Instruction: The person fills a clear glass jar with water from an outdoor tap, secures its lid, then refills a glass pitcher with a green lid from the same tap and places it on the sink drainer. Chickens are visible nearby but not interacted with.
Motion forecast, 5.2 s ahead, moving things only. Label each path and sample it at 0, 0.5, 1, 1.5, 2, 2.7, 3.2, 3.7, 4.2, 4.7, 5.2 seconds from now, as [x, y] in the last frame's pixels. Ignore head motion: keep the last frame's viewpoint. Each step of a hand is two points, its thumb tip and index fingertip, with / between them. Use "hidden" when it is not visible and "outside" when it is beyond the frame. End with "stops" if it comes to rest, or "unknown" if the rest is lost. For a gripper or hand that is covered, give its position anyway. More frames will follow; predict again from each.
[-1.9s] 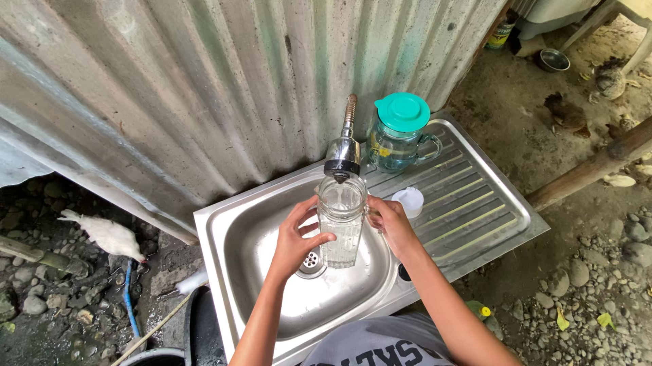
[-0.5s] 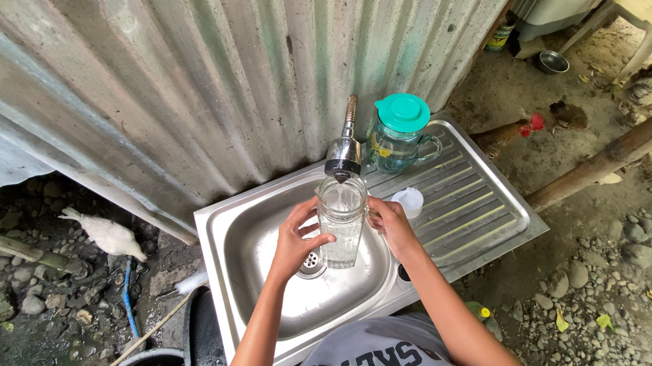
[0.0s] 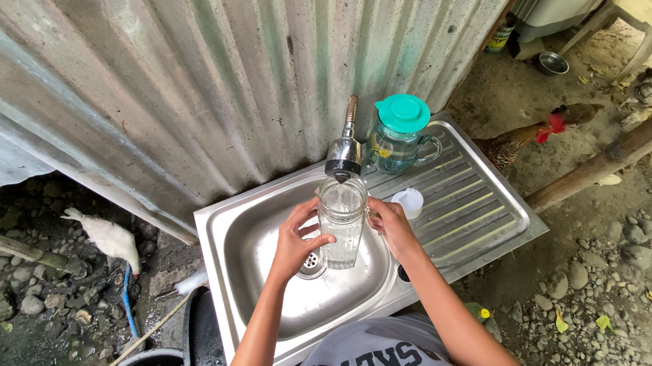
clear glass jar with handle: [341, 223] [342, 223] [341, 222] [342, 223] [341, 224] [341, 224] [343, 225] [343, 227] [348, 235] [352, 239] [354, 234]
left hand: [337, 239]/[320, 198] [337, 239]/[320, 198] [337, 239]/[321, 198] [337, 240]/[322, 198] [337, 241]/[321, 199] [337, 241]/[320, 199] [338, 241]/[322, 199] [338, 248]/[319, 203] [349, 263]/[321, 219] [356, 263]/[323, 221] [358, 259]/[326, 221]
right hand: [370, 201]/[367, 213] [370, 200]/[367, 212] [370, 200]/[374, 217] [370, 200]/[375, 218] [370, 200]/[374, 218] [369, 200]/[376, 219] [371, 199]/[377, 219] [372, 200]/[378, 218] [375, 205]/[371, 220] [376, 205]/[380, 221] [375, 201]/[377, 219]

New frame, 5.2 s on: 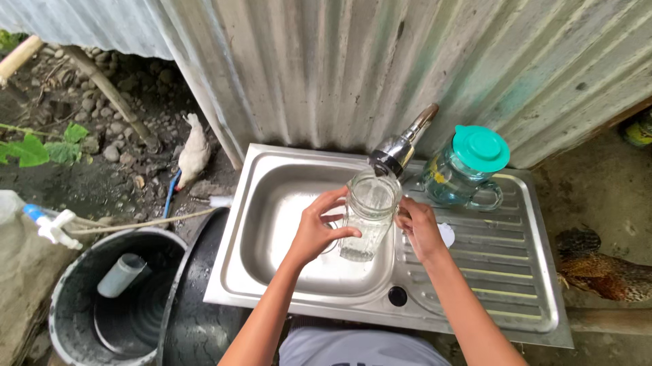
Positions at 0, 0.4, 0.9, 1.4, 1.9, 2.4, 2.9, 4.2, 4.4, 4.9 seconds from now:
white plastic jar lid: [445, 235] [445, 235] [446, 233] [355, 288] [297, 226] [256, 204] [260, 197] [287, 211] [292, 209] [297, 212]
left hand: [361, 235]/[350, 190] [359, 226]/[331, 194] [437, 269]/[441, 252] [359, 307]/[364, 267] [290, 231]/[297, 211] [234, 204]/[271, 194] [256, 202]/[274, 193] [279, 209]/[282, 190] [285, 205]/[288, 187] [291, 206]/[293, 189]
right hand: [404, 198]/[397, 215] [404, 196]/[412, 215] [424, 197]/[416, 197] [414, 202]/[406, 211] [413, 199]/[408, 214] [408, 201]/[408, 218] [407, 203]/[401, 218] [401, 199]/[396, 214] [402, 205]/[406, 222] [400, 211]/[407, 228]

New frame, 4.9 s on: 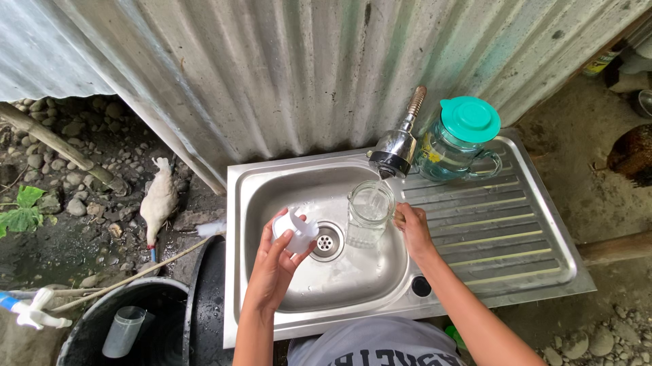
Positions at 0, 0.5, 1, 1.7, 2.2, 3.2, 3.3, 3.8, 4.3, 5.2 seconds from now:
clear glass jar with handle: [369, 213] [367, 214] [373, 210] [377, 208] [379, 208] [381, 208] [381, 207] [377, 208] stops
left hand: [289, 232]/[286, 211] [293, 232]/[290, 210] [291, 228]/[284, 209] [300, 229]/[282, 204] [301, 232]/[282, 207] [310, 249]/[271, 216] [309, 246]/[263, 213] [311, 246]/[274, 211] [309, 234]/[271, 204] [304, 233]/[271, 204]
right hand: [399, 206]/[409, 222] [395, 206]/[405, 223] [405, 203]/[416, 223] [410, 199]/[420, 219] [412, 200]/[421, 220] [416, 198]/[423, 215] [417, 198]/[421, 214] [414, 198]/[419, 217] [415, 199]/[422, 216] [409, 198]/[418, 217]

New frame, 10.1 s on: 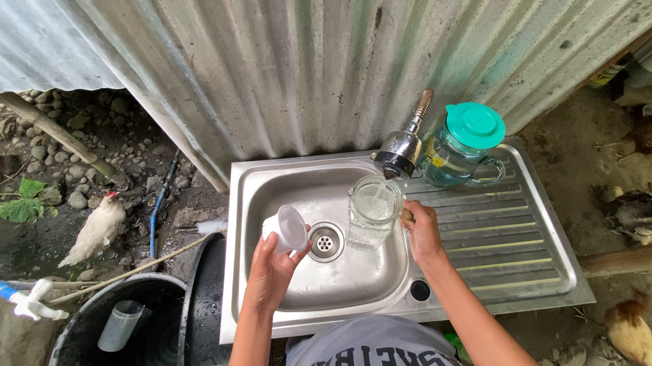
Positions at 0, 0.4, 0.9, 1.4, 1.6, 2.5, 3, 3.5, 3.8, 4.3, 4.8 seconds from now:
left hand: [274, 233]/[288, 218] [275, 233]/[282, 213] [270, 231]/[285, 216] [271, 236]/[291, 218] [274, 236]/[293, 219] [283, 240]/[285, 221] [288, 242]/[288, 223] [282, 239]/[286, 221] [282, 239]/[283, 221] [282, 237]/[284, 217] [275, 236]/[286, 220]

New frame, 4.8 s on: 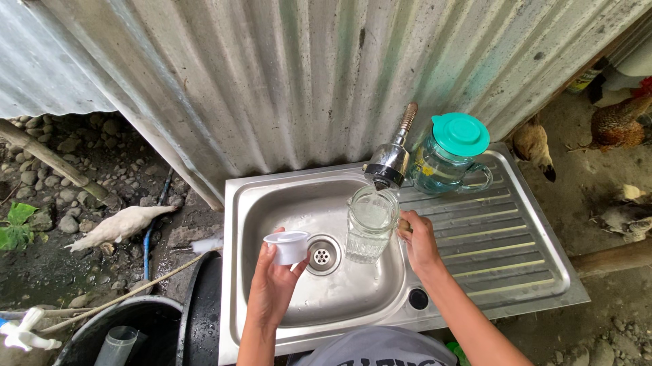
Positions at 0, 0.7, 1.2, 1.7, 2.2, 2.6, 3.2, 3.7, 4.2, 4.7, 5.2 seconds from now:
left hand: [273, 247]/[284, 230] [268, 245]/[284, 230] [270, 242]/[277, 225] [276, 243]/[277, 224] [278, 244]/[277, 224] [285, 247]/[279, 226] stops

